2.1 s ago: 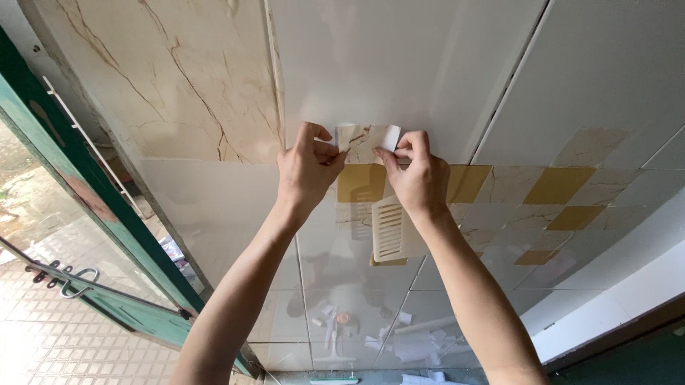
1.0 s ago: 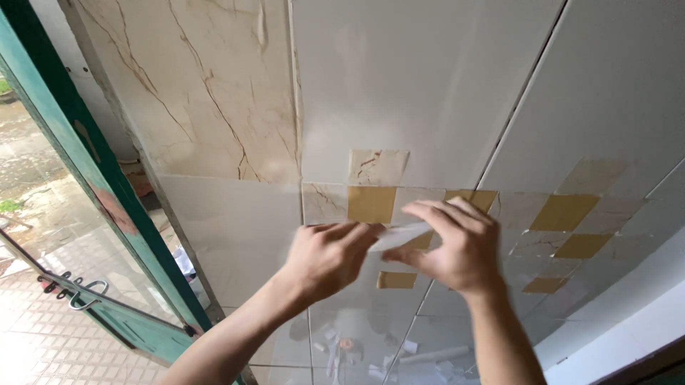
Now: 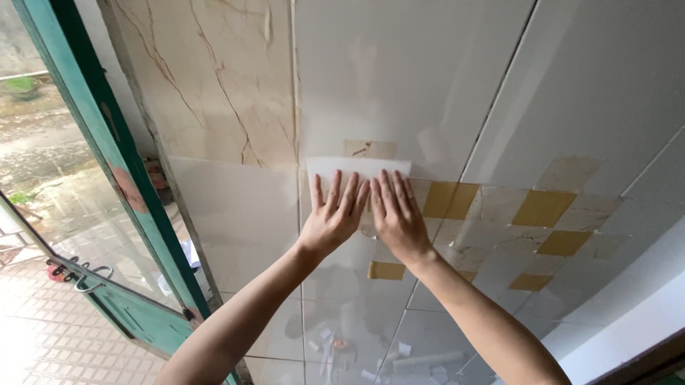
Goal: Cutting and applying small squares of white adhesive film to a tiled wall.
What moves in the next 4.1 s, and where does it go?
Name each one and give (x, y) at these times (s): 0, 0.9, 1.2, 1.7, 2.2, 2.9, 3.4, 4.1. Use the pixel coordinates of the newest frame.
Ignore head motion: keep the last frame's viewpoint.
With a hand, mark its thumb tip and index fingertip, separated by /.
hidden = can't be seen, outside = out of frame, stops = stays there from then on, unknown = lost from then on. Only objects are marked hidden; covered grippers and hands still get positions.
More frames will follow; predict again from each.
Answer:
white slotted plastic scraper: (359, 190) (351, 196) (350, 199) (360, 202) (360, 199) (359, 207) (358, 201) (357, 210)
left hand: (350, 197)/(367, 180) (345, 199)/(358, 183) (347, 200)/(357, 184) (356, 202)/(368, 185) (354, 202)/(368, 185) (353, 211)/(366, 193) (352, 207)/(365, 189) (350, 214)/(364, 196)
right hand: (378, 196)/(372, 181) (374, 199)/(371, 176) (373, 202)/(368, 180) (380, 203)/(374, 180) (382, 202)/(375, 180) (382, 211)/(373, 188) (380, 208)/(373, 185) (379, 215)/(372, 191)

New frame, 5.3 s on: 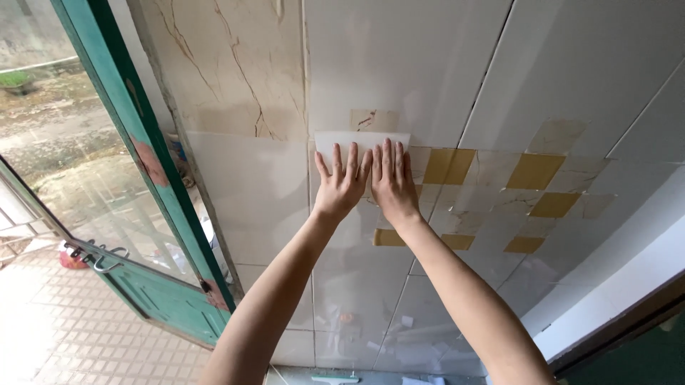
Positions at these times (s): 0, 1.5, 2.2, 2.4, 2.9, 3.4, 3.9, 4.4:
white slotted plastic scraper: (362, 164) (362, 145) (365, 148) (366, 155) (355, 164) (352, 163) (343, 192) (340, 240)
left hand: (355, 167)/(369, 148) (359, 148)/(370, 129) (363, 149)/(372, 131) (363, 157)/(373, 139) (353, 165)/(364, 149) (349, 160)/(359, 143) (344, 194)/(351, 177) (310, 238)/(317, 234)
right hand: (381, 167)/(375, 146) (380, 155)/(375, 130) (382, 158)/(378, 133) (383, 163)/(378, 141) (375, 173)/(370, 149) (378, 173)/(371, 143) (390, 202)/(381, 170) (391, 164)/(404, 137)

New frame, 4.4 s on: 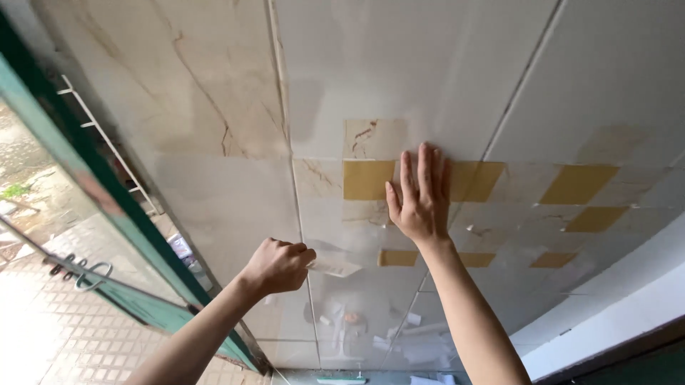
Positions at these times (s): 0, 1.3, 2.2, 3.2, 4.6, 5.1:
white slotted plastic scraper: (332, 264) (343, 194) (396, 251) (459, 240) (452, 260) (458, 276)
left hand: (298, 264)/(305, 259) (341, 223)/(359, 202) (378, 256)/(397, 245) (447, 243)/(458, 228) (431, 261)/(459, 253) (448, 284)/(466, 271)
right hand: (387, 183)/(401, 152) (363, 216)/(354, 194) (399, 250)/(389, 232) (461, 243)/(455, 213) (507, 241)/(545, 198) (495, 301)/(478, 272)

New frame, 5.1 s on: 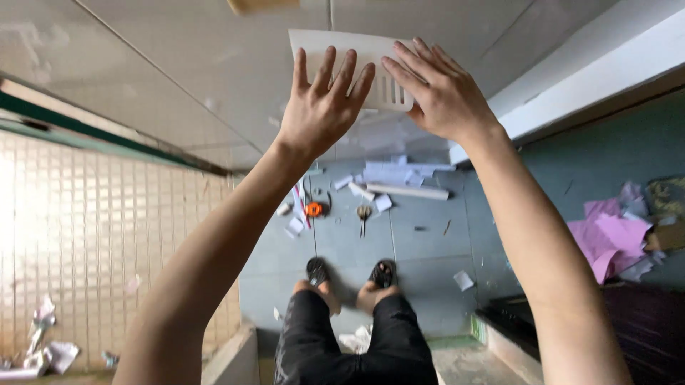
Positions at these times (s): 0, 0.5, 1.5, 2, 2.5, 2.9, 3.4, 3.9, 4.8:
white slotted plastic scraper: (353, 71) (330, 178) (348, 229) stops
small white marbled film square: (383, 202) (383, 202) (359, 193) (351, 194) (364, 186) (390, 181) (394, 180) (393, 184) (370, 195)
small film scrap with grid backing: hidden hidden hidden hidden hidden (344, 190) (344, 190) (341, 190) (368, 208)
left hand: (351, 86)/(369, 62) (326, 184)/(333, 176) (339, 196)/(353, 187) (346, 194)/(344, 193) (347, 183)/(351, 180) (371, 207)/(365, 193) (359, 203)/(355, 199) (357, 199)/(356, 192) (357, 201)/(358, 200)
right hand: (413, 98)/(385, 59) (384, 173)/(385, 166) (365, 190)/(363, 193) (363, 197)/(363, 175) (372, 183)/(373, 164) (396, 184)/(391, 174) (399, 184)/(393, 175) (398, 188)/(391, 180) (369, 202)/(364, 194)

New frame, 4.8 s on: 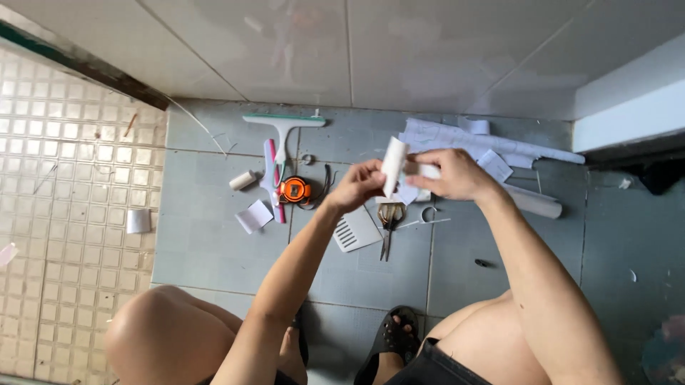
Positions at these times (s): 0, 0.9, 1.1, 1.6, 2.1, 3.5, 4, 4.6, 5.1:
small white marbled film square: (424, 169) (385, 167) (388, 168) (442, 164) (447, 210) stops
small curled film piece with grid backing: (393, 166) (281, 189) (297, 196) (366, 195) (357, 216) stops
larger marble film sheet with grid backing: (420, 195) (420, 195) (420, 195) (420, 195) (409, 165) (385, 169) (393, 158) (372, 123) (402, 125)
left hand: (386, 173)/(389, 172) (302, 185)/(298, 184) (324, 197)/(318, 195) (370, 210)/(372, 189) (391, 192)/(386, 197) (336, 159)/(362, 159) (368, 173)/(360, 173) (358, 145)/(355, 150) (381, 172)/(380, 162)
right hand: (416, 182)/(408, 163) (394, 161)/(406, 157) (397, 157)/(408, 164) (434, 176)/(458, 172) (425, 161)/(440, 157) (413, 180)/(413, 157) (420, 175)/(429, 137) (437, 147)/(433, 105) (437, 132)/(444, 124)

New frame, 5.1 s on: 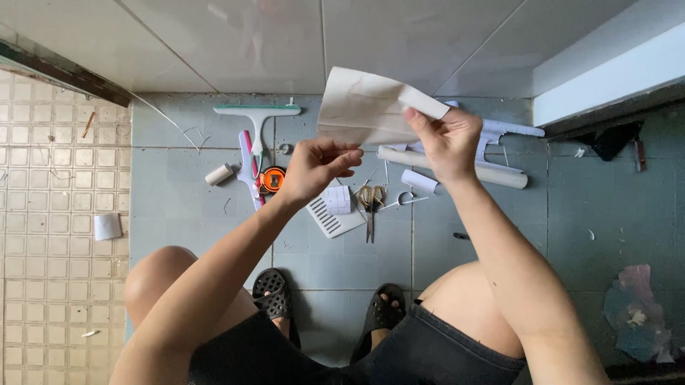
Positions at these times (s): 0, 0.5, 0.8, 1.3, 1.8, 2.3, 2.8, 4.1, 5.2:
larger marble film sheet with grid backing: (375, 109) (384, 130) (382, 137) (402, 124) (486, 130) (436, 120) (391, 115) (375, 107) (378, 103)
scissors with amber handles: (370, 209) (370, 209) (370, 209) (370, 209) (370, 209) (383, 229) (355, 207) (348, 172) (350, 170)
left hand: (360, 155)/(357, 147) (318, 127)/(334, 120) (339, 131)/(339, 128) (308, 163)/(306, 138) (308, 333)/(300, 324) (383, 224)/(382, 224) (345, 225)/(348, 211) (358, 199)/(353, 162) (356, 199)/(353, 159)
right hand: (407, 113)/(412, 105) (417, 138)/(408, 138) (440, 153)/(411, 124) (411, 147)/(428, 92) (482, 154)/(510, 116) (434, 152)/(465, 110) (392, 148)/(418, 100) (375, 145)/(405, 94) (378, 144)/(408, 92)

